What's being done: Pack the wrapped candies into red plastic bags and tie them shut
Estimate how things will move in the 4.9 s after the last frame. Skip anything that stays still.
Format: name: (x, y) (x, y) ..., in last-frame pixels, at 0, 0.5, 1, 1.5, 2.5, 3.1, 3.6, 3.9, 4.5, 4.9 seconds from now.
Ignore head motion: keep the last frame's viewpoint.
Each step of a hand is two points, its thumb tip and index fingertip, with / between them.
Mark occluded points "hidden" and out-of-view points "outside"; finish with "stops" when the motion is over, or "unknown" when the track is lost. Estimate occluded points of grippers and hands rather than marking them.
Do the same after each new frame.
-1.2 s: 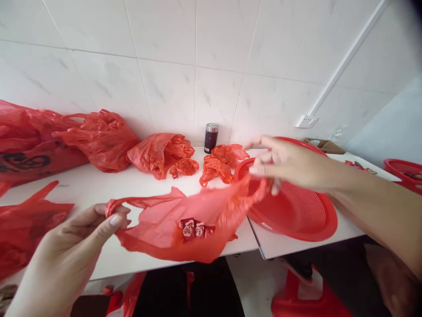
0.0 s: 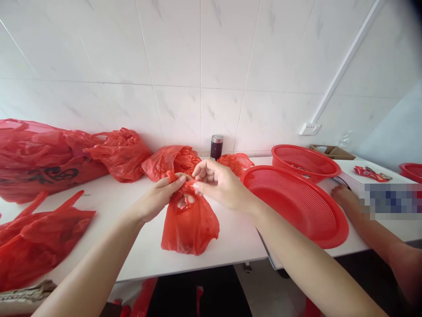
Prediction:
red plastic candy bag: (189, 222) (194, 220) (193, 218) (191, 226) (194, 219) (199, 233) (189, 221) (171, 222) (148, 213) (101, 212)
crumpled empty red plastic bag: (223, 177) (223, 177) (223, 177) (223, 177) (223, 177) (223, 177) (223, 177) (223, 177) (223, 177) (199, 196)
left hand: (187, 178)/(188, 193) (176, 192)/(183, 191) (158, 221)/(162, 228) (180, 205)/(181, 210) (166, 222)/(164, 238) (203, 215)/(206, 215) (167, 204)/(173, 202) (153, 217)/(145, 202) (140, 206)/(138, 205) (157, 212)/(155, 207)
right hand: (194, 189)/(195, 181) (191, 189)/(184, 182) (219, 189)/(219, 195) (200, 207)/(204, 205) (220, 198)/(219, 199) (186, 204)/(190, 208) (214, 183)/(213, 189) (189, 202)/(199, 187) (214, 206)/(210, 199) (211, 200)/(213, 186)

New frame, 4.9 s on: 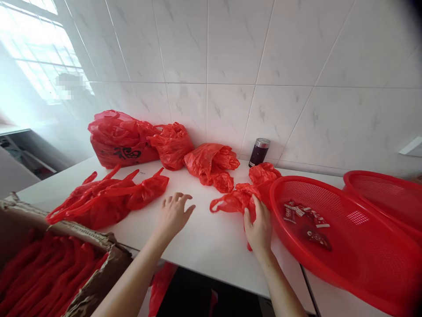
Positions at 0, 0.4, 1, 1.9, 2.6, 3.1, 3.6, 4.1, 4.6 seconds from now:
red plastic candy bag: (249, 198) (244, 207) (286, 216) (241, 247) (222, 241) (236, 265) (238, 265) (241, 266) (244, 265)
crumpled empty red plastic bag: (234, 202) (231, 203) (217, 185) (235, 188) stops
left hand: (191, 205)/(190, 199) (229, 220)/(225, 201) (204, 175)/(203, 171) (226, 218)/(228, 221) (204, 228)/(210, 221) (198, 248)/(213, 235) unknown
right hand: (248, 210)/(252, 196) (250, 207)/(248, 194) (318, 207)/(314, 198) (247, 228)/(259, 205) (235, 263)/(227, 245) (296, 217)/(289, 196) (289, 211)/(288, 206) (291, 206)/(291, 203) (279, 204)/(278, 202)

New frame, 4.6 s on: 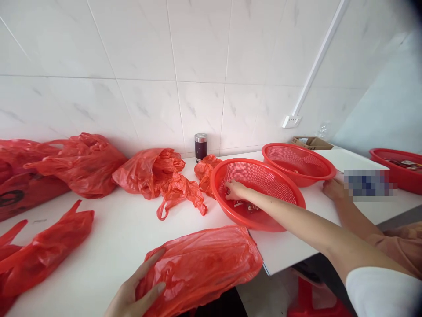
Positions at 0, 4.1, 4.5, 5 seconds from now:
red plastic candy bag: (201, 267) (157, 263) (162, 262) (167, 257)
left hand: (162, 274)/(163, 249) (161, 220)/(162, 210) (156, 198)/(150, 221) (152, 237)/(166, 232)
right hand: (224, 191)/(223, 189) (143, 191)/(132, 189) (168, 203)/(167, 200) (173, 204)/(163, 200)

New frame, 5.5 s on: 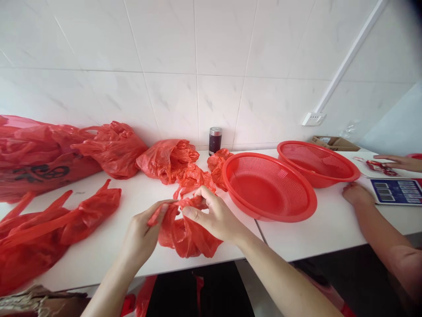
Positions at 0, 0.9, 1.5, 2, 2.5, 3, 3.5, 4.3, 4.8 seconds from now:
red plastic candy bag: (190, 232) (186, 228) (188, 221) (190, 216) (180, 226) (199, 229) (133, 221) (111, 225) (111, 225)
left hand: (162, 209)/(171, 208) (168, 209)/(170, 216) (172, 205)/(172, 206) (176, 202)/(172, 200) (146, 205)/(148, 216) (188, 221)/(188, 214) (132, 202)/(129, 201) outside outside
right hand: (188, 212)/(196, 208) (205, 216)/(206, 212) (207, 209)/(204, 203) (206, 205)/(204, 202) (204, 220)/(209, 213) (209, 218)/(213, 215) (210, 216)/(213, 208) (207, 219)/(212, 213) (212, 218)/(216, 210)

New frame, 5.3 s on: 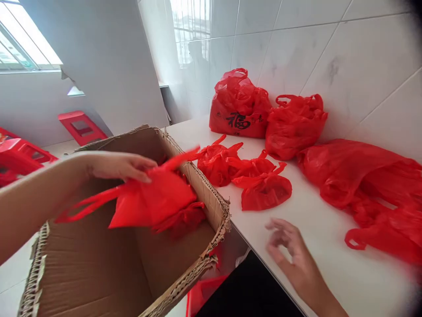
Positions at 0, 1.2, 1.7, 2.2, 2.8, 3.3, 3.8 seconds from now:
tied red plastic bag: (152, 198) hidden (184, 221) stops
tied red plastic bag: (210, 161) (210, 161) (210, 161) (217, 153) (173, 227) (194, 226) (193, 227)
right hand: (272, 242)/(272, 221) (224, 234)/(220, 213) (224, 235)/(219, 213) (223, 236)/(219, 212) (225, 234)/(220, 213) stops

